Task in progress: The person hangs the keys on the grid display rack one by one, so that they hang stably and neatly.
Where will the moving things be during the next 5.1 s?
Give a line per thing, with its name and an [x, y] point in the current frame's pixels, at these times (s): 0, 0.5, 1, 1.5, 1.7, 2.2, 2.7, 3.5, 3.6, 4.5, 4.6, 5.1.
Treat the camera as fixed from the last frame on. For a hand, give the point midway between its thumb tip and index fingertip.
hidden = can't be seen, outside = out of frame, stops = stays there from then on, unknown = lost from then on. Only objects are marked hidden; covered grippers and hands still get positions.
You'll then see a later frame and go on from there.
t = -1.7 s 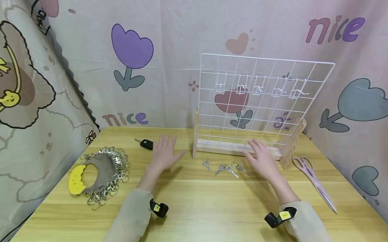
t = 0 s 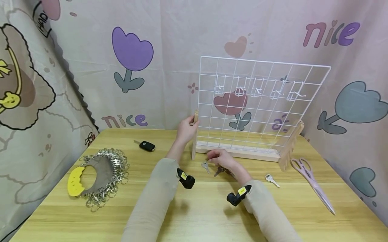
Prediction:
small silver key: [206, 166] [206, 167] [217, 159] [224, 143] [225, 130] [223, 111] [221, 100] stops
right hand: [204, 160] [204, 163] [213, 157] [221, 137] [222, 124] [220, 103] [219, 89] [220, 101] [222, 106] [226, 154] [226, 157] [222, 167]

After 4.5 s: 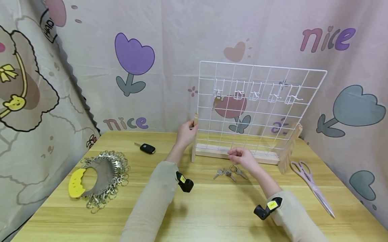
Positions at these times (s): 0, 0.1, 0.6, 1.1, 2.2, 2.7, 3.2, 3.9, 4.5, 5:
silver key with small ring: [219, 173] [219, 173] [219, 173] [218, 173] [227, 162] [233, 140] [242, 121] [246, 101] [243, 99] [242, 101]
right hand: [226, 157] [225, 159] [221, 169] [220, 171] [225, 156] [232, 133] [242, 112] [246, 91] [241, 89] [240, 91]

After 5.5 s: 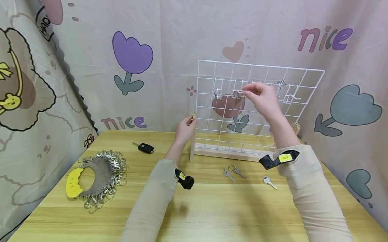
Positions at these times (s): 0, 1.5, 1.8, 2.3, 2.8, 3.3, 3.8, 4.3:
long silver key: [229, 175] [229, 175] [229, 175] [229, 175] [229, 175] [228, 174] [230, 171] [235, 162]
right hand: [241, 90] [240, 150] [230, 161] [223, 170] [221, 173] [222, 173] [225, 168] [232, 154]

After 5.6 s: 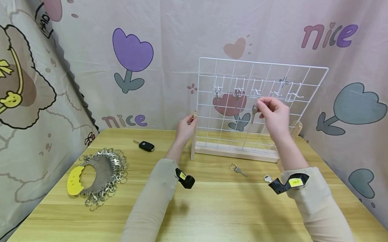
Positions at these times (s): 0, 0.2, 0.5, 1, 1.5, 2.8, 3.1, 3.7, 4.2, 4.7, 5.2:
long silver key: [254, 112] [257, 107] stops
silver key with large ring: [238, 170] [238, 170] [238, 170] [238, 170] [238, 170] [238, 170] [238, 170] [236, 169] [236, 168] [242, 163] [255, 150]
right hand: [254, 101] [257, 95] [257, 92] [257, 92] [256, 93] [239, 155] [233, 162] [230, 167] [232, 166] [242, 160] [256, 146]

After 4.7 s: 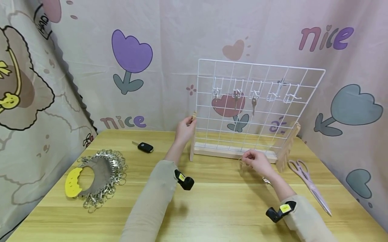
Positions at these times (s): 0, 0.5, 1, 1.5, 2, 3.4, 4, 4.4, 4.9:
silver key with large ring: [241, 163] [254, 151] [268, 134] [276, 114] [275, 106] [271, 105] stops
right hand: [241, 160] [254, 146] [268, 127] [279, 105] [278, 97] [269, 143] [266, 168] [262, 179] [261, 183]

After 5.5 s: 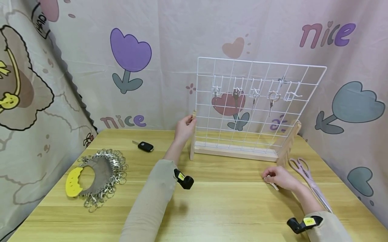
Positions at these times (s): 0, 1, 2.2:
shiny silver key: [272, 183] [278, 158] [305, 108]
right hand: [261, 180] [277, 151] [302, 98]

